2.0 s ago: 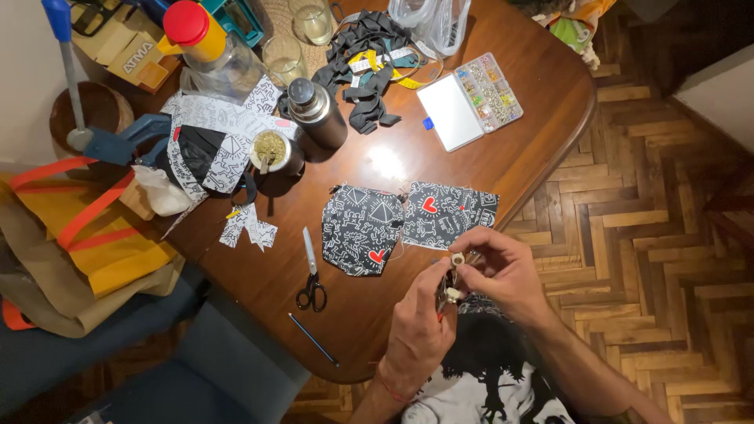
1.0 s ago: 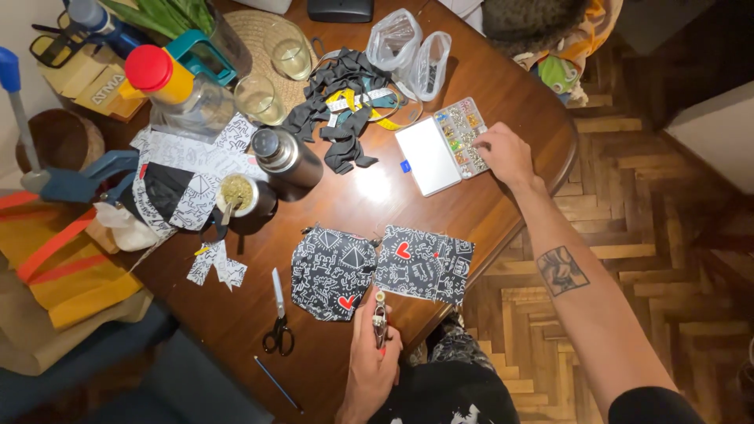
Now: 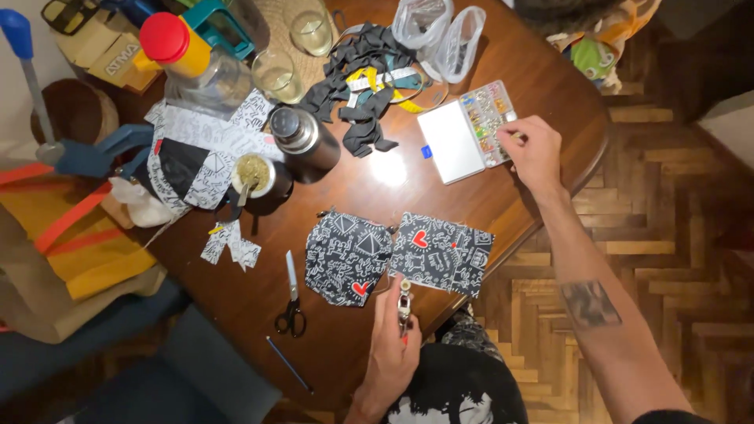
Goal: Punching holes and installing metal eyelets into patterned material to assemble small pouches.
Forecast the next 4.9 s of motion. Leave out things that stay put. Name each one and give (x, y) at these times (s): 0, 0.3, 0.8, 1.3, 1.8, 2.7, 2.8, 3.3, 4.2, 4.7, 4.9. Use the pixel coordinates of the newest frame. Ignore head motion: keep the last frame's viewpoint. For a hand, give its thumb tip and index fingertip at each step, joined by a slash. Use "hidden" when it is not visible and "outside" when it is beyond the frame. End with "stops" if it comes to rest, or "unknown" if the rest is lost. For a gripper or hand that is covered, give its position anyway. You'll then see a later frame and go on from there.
red and black handled eyelet pliers: (404, 311) (409, 327) (375, 352) (369, 370) (360, 360) (452, 396) (448, 391) (505, 366) (544, 336) (524, 294) (522, 287)
small metal eyelet piece: (502, 131) (484, 201) (431, 409) (432, 399) hidden hidden hidden hidden hidden hidden hidden
left hand: (412, 316)/(400, 273) (419, 327)/(400, 285) (394, 352)/(411, 377) (363, 361)/(419, 393) (402, 352)/(396, 366) (448, 366)/(459, 349) (453, 360)/(462, 346) (498, 335)/(499, 323) (529, 318)/(525, 315) (472, 292)/(457, 277) (466, 276)/(437, 249)
right hand: (502, 134)/(500, 132) (449, 269)/(453, 270) (435, 415)/(432, 407) (415, 404)/(421, 395) (405, 384)/(406, 385) (442, 341)/(449, 346) (447, 339)/(452, 340) (486, 415)/(481, 328) (535, 360)/(515, 319) (514, 321)/(512, 302) (501, 313)/(502, 296)

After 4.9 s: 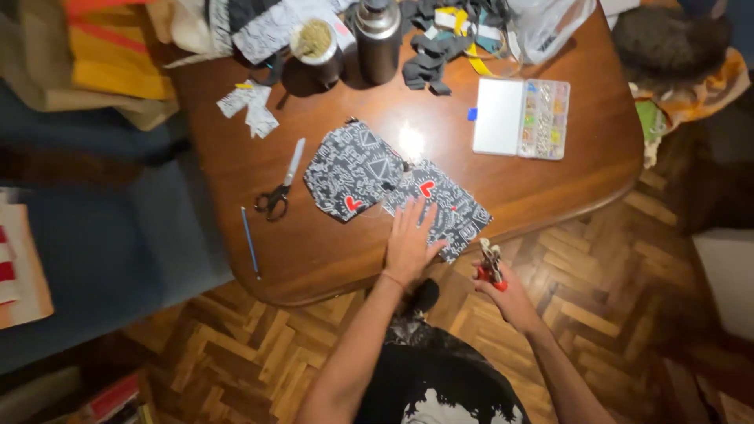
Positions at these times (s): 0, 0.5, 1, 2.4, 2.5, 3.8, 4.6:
red and black handled eyelet pliers: (494, 270) (474, 264) (469, 264) (452, 267) (453, 269) (433, 246) (434, 247)
rectangular black patterned fabric with red heart: (441, 210) (437, 202) (430, 189) (425, 187) (425, 187) (429, 195) (426, 195)
left hand: (448, 239)/(436, 203) (442, 236)/(433, 211) (440, 229)/(439, 218) (436, 236)/(429, 224) (435, 235)/(428, 225) (418, 232)/(405, 211) (415, 231)/(405, 212)
right hand: (463, 284)/(470, 272) (448, 279)/(448, 262) (454, 272)/(456, 259) (439, 290)/(434, 239) (443, 293)/(436, 250) (429, 260)/(440, 249) (430, 265)/(437, 252)

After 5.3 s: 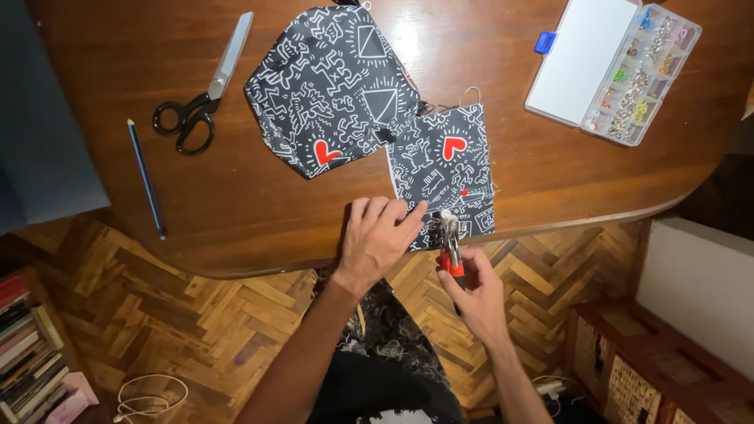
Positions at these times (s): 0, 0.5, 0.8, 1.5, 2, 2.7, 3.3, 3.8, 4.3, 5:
red and black handled eyelet pliers: (451, 250) (460, 254) (482, 252) (527, 251) (492, 295) (481, 296) (481, 296) (480, 297) (412, 282) (391, 259)
rectangular black patterned fabric with red heart: (443, 175) (446, 176) (444, 174) (446, 171) (420, 181) (419, 175) (420, 175) (427, 182) (427, 182) (430, 190)
left hand: (420, 220)/(426, 205) (411, 224)/(432, 200) (465, 240)/(473, 203) (506, 248)/(495, 196) (445, 292)/(446, 232) (453, 276)/(444, 213) (443, 277)/(446, 215) (423, 255)/(399, 181) (415, 255)/(393, 177) (388, 213)/(392, 205)
right hand: (442, 272)/(452, 256) (450, 276)/(462, 258) (470, 274)/(477, 262) (511, 268)/(521, 263) (474, 308)/(484, 303) (465, 310)/(475, 302) (464, 310)/(474, 303) (463, 311)/(474, 304) (398, 304)/(405, 292) (376, 277)/(383, 274)

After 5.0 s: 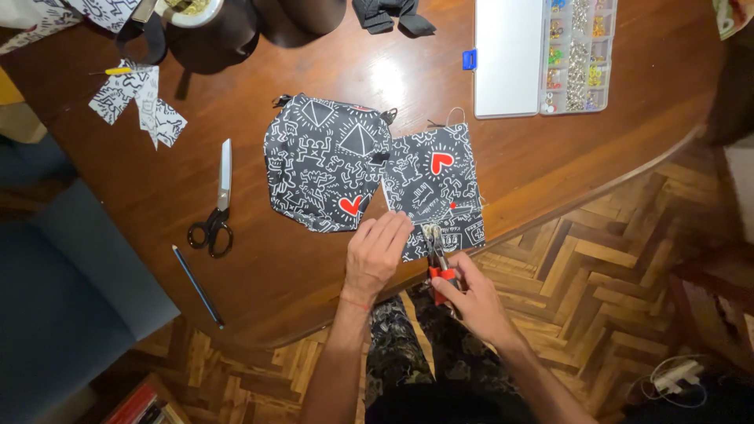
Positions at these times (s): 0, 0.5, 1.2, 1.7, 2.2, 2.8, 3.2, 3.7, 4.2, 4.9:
left hand: (413, 228)/(412, 220) (409, 226)/(412, 222) (404, 231)/(411, 224) (405, 229)/(412, 224) (409, 234)/(412, 225) (413, 238)/(415, 231) (416, 239)/(415, 239) stops
right hand: (432, 283)/(440, 277) (434, 271)/(449, 260) (433, 269)/(458, 256) (433, 273)/(459, 259) (430, 273)/(457, 262) (429, 274)/(448, 252) stops

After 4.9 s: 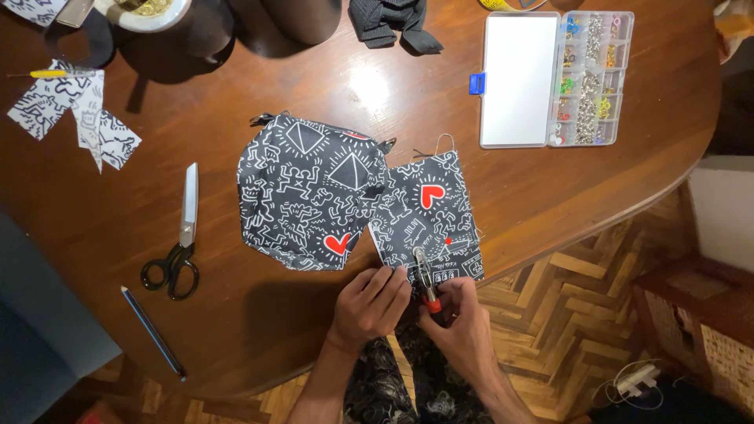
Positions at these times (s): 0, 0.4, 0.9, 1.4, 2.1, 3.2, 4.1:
red and black handled eyelet pliers: (428, 289) (427, 289) (427, 289) (424, 286) (433, 281) (449, 283) (438, 288)
left hand: (408, 279)/(406, 282) (408, 279)/(406, 283) (406, 279)/(407, 277) (447, 347)/(441, 339) (463, 332)/(457, 345) (410, 265)/(402, 266) (413, 276)/(397, 278)
right hand: (422, 311)/(440, 293) (421, 312)/(440, 296) (422, 315)/(437, 292) (414, 310)/(431, 301) (413, 295)/(447, 292) (432, 292)/(454, 295) (427, 295)/(447, 294)

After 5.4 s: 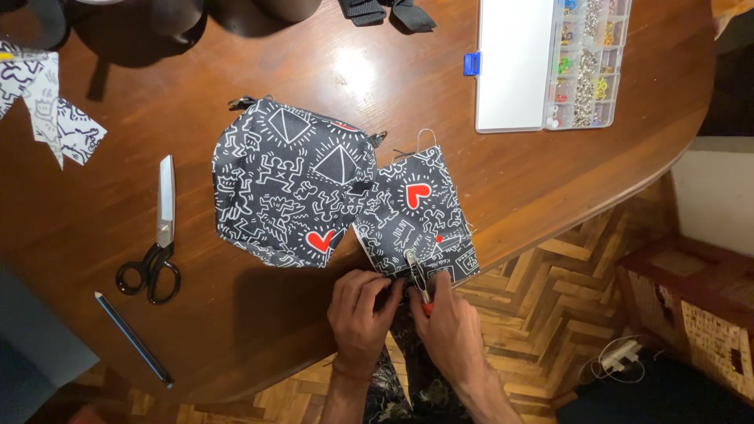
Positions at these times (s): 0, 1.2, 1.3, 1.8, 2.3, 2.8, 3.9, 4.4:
red and black handled eyelet pliers: (421, 289) (441, 273) (439, 277) (427, 284) (433, 269) (432, 260) (435, 269) (497, 297)
rectangular black patterned fabric with red heart: (416, 220) (437, 218) (433, 218) (427, 212) (435, 209) (432, 201) (429, 229) (427, 227)
left hand: (401, 278)/(387, 280) (445, 329)/(426, 314) (447, 326)/(428, 293) (456, 304)/(438, 296) (441, 284)/(439, 303) (437, 275)/(438, 284) (392, 248)/(408, 193) (407, 259)/(415, 222)
right hand: (410, 292)/(425, 293) (416, 289)/(431, 297) (417, 289)/(434, 300) (411, 293)/(425, 307) (419, 277)/(433, 294) (419, 271)/(428, 286) (429, 296)/(430, 293) (497, 324)/(476, 284)

